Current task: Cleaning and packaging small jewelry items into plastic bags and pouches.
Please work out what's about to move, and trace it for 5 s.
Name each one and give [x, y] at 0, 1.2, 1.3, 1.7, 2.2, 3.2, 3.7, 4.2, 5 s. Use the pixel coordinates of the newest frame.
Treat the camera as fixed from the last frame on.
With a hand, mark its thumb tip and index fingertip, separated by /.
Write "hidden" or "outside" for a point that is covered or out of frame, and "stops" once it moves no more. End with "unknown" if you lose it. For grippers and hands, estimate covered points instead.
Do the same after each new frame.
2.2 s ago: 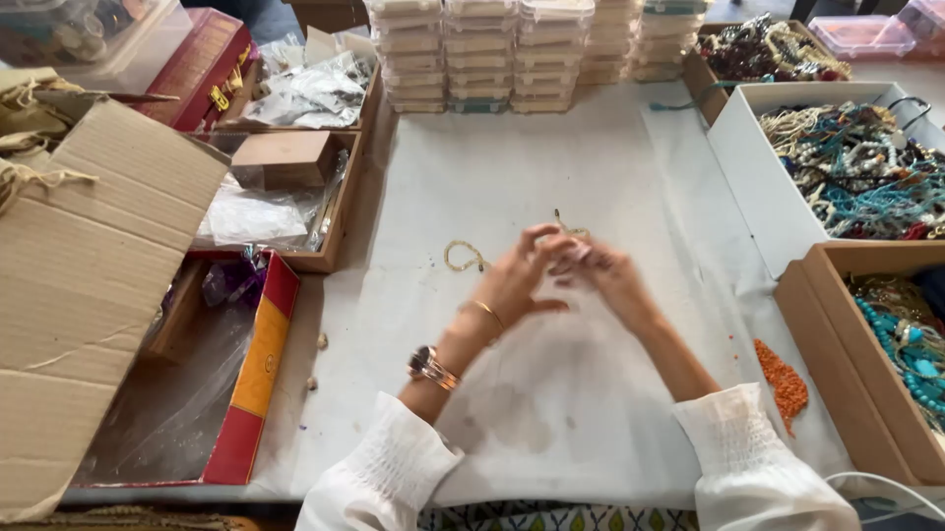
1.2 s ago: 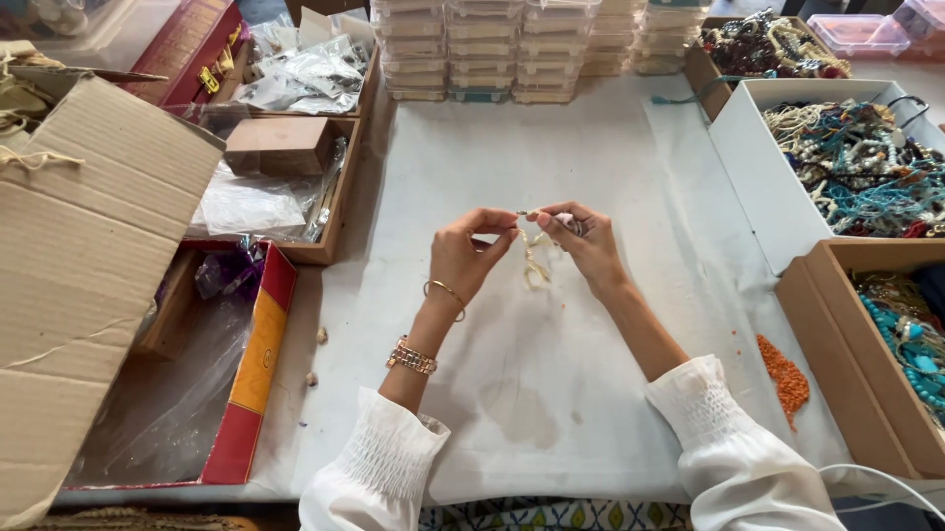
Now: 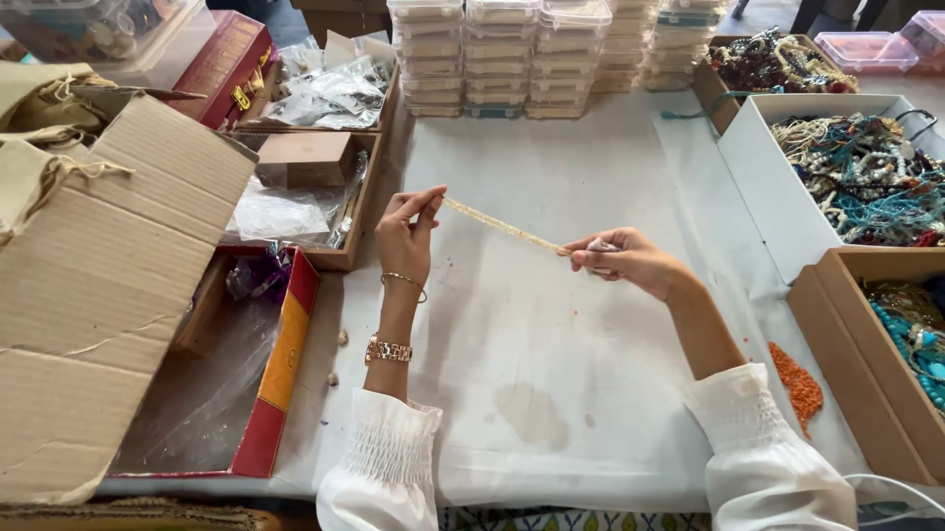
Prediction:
pale gold beaded necklace: [505, 227] [594, 254] [605, 248] [601, 260] [603, 258] [595, 264] [576, 272] [575, 268] [587, 266]
small pink cloth: [601, 249] [543, 277] [544, 280] [546, 289] [547, 291] [629, 255] [627, 256] [635, 253] [646, 248]
left hand: [439, 196]/[443, 182] [530, 284]/[530, 282] [534, 291]/[529, 288] [527, 286]/[523, 283] [529, 288]/[523, 284] [586, 309]/[576, 305] [527, 236]/[519, 231] [533, 285]/[522, 287] [536, 289]/[524, 285]
right hand: [578, 253]/[565, 255] [550, 282]/[537, 266] [578, 276]/[561, 271] [552, 296]/[538, 284] [566, 281]/[549, 272] [628, 256]/[618, 246] [629, 257]/[618, 245] [610, 266]/[590, 260] [646, 255]/[640, 237]

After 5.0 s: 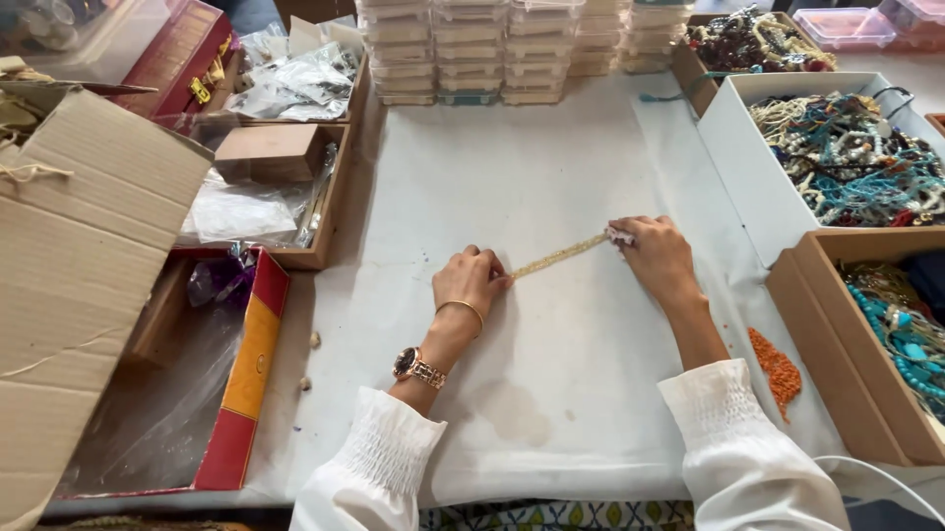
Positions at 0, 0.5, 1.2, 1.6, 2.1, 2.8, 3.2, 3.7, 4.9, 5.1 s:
pale gold beaded necklace: [558, 255] [565, 256] [582, 250] [579, 250] [547, 268] [598, 250] [567, 261] [564, 262] [585, 243] [572, 259]
small pink cloth: [619, 235] [627, 229] [620, 238] [620, 240] [557, 261] [532, 278] [630, 241] [623, 246] [546, 273] [637, 237]
left hand: [509, 281]/[497, 277] [507, 282]/[494, 280] [540, 261]/[536, 262] [543, 261]/[539, 263] [517, 286]/[503, 274] [510, 281]/[506, 281] [508, 280]/[502, 280] [512, 283]/[499, 281] [514, 289]/[503, 290] [514, 289]/[503, 291]
right hand: [618, 242]/[612, 223] [622, 240]/[620, 225] [622, 239]/[613, 227] [625, 240]/[612, 227] [559, 268]/[546, 250] [544, 282]/[527, 267] [629, 243]/[622, 232] [624, 254]/[616, 235] [558, 283]/[537, 269] [638, 236]/[631, 229]

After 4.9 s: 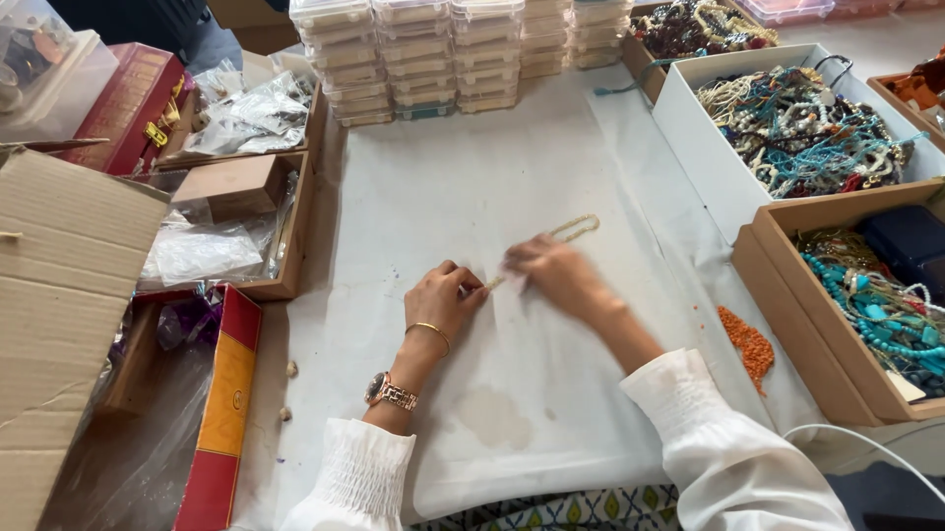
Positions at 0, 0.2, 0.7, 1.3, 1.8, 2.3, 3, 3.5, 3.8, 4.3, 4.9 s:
pale gold beaded necklace: [549, 237] [539, 255] [531, 259] [536, 260] [560, 242] [536, 257] [530, 261] [535, 255] [550, 244] [559, 234] [557, 236]
small pink cloth: [515, 271] [600, 226] [572, 241] [584, 239] [501, 281] [583, 231] [545, 246] [584, 225] [492, 283] [495, 272] [501, 271]
right hand: [528, 279]/[506, 269] [601, 225]/[593, 219] [577, 241]/[567, 236] [591, 237]/[582, 232] [509, 297]/[497, 279] [590, 237]/[581, 227] [553, 250]/[540, 240] [593, 229]/[581, 218] [499, 293]/[484, 281] [514, 283]/[499, 273] [518, 274]/[503, 263]

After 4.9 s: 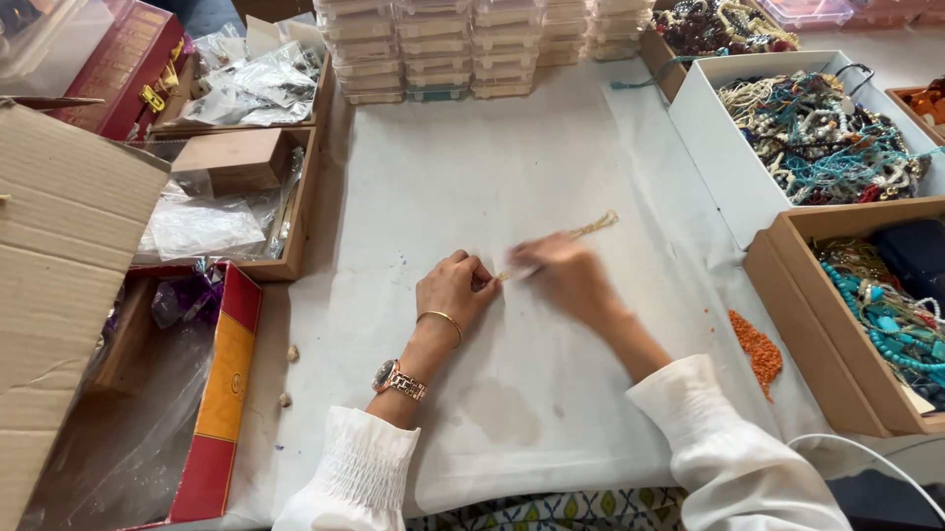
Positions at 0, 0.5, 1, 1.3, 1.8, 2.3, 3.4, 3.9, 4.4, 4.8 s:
pale gold beaded necklace: [574, 233] [542, 256] [550, 252] [544, 251] [548, 245] [566, 242] [564, 245] [538, 262] [531, 264] [526, 267]
small pink cloth: [518, 267] [587, 230] [611, 222] [603, 223] [603, 222] [503, 279] [652, 211] [673, 224] stops
left hand: [497, 282]/[482, 287] [494, 282]/[482, 287] [497, 281]/[484, 287] [494, 280]/[485, 279] [485, 268]/[486, 262] [493, 282]/[487, 279] [500, 281]/[488, 284] [488, 271]/[492, 264] [508, 288]/[511, 271] [500, 279]/[506, 268]
right hand: [533, 270]/[518, 258] [593, 233]/[581, 219] [620, 222]/[614, 213] [607, 230]/[599, 214] [612, 223]/[604, 202] [520, 280]/[497, 268] [651, 219]/[661, 190] [541, 264]/[533, 255] stops

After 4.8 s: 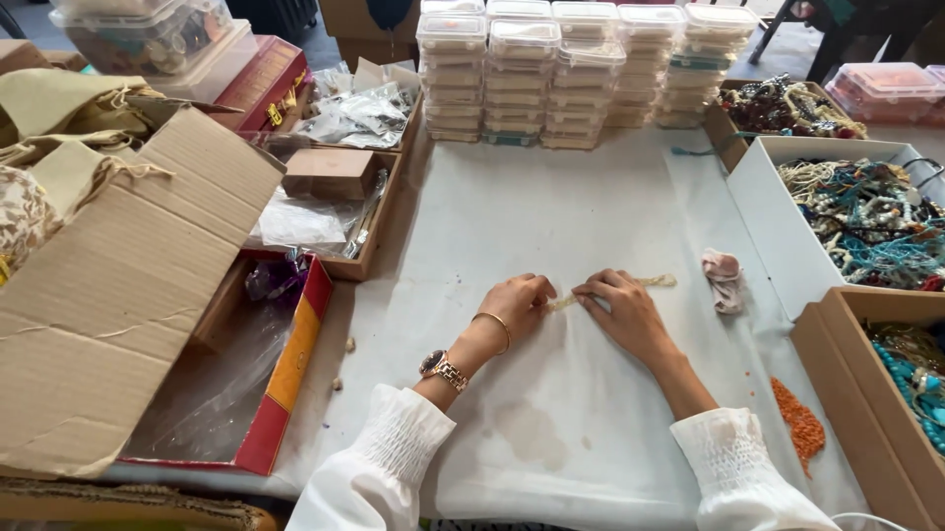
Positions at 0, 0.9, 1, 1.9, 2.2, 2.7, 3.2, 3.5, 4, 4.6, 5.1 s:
pale gold beaded necklace: [569, 299] [571, 296] [570, 296] [572, 290] [572, 282] [573, 283] [575, 281] [576, 286] [576, 293] [562, 333] [563, 335]
left hand: [543, 308]/[549, 298] [536, 307]/[552, 309] [537, 308]/[549, 311] [537, 290]/[560, 295] [552, 295]/[559, 302] [557, 306]/[563, 304] [566, 307]/[560, 304] [568, 304]/[559, 298] [561, 290]/[553, 290] [564, 288]/[554, 287] [568, 295]/[555, 295]
right hand: [580, 298]/[576, 292] [580, 294]/[577, 288] [581, 292]/[579, 288] [582, 286]/[580, 282] [581, 282]/[580, 280] [581, 282]/[580, 277] [582, 281]/[581, 277] [587, 283]/[586, 281] [583, 299]/[594, 301] [580, 289]/[573, 280] [577, 296]/[571, 288]

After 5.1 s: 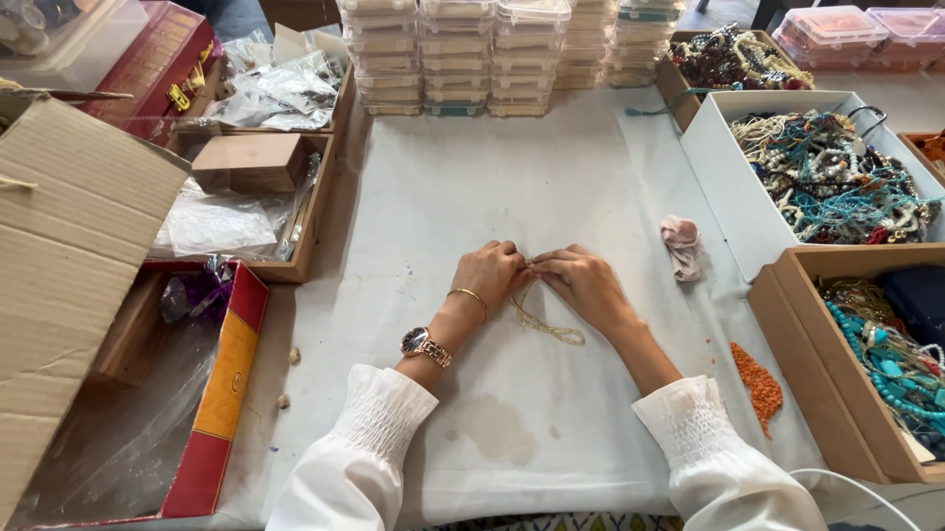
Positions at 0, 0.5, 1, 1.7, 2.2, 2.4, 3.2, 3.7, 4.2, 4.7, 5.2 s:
pale gold beaded necklace: [529, 316] [539, 313] [520, 302] [507, 267] hidden hidden hidden [542, 260] [532, 266] [529, 273] [523, 283]
left hand: [531, 273]/[517, 273] [524, 271]/[527, 247] [504, 273]/[517, 238] [480, 231]/[477, 229] [545, 245]/[546, 242] [533, 243]/[539, 242] [523, 270]/[523, 265] [524, 274]/[516, 275] [520, 275]/[515, 276] [517, 281]/[517, 274] [526, 273]/[514, 273]
right hand: [540, 274]/[533, 265] [540, 273]/[533, 263] [539, 278]/[530, 270] [541, 277]/[530, 269] [542, 278]/[534, 271] [542, 276]/[531, 271] [535, 275]/[532, 266] [550, 263]/[544, 248] [547, 270]/[544, 265] [539, 295]/[530, 287] [537, 281]/[530, 269]

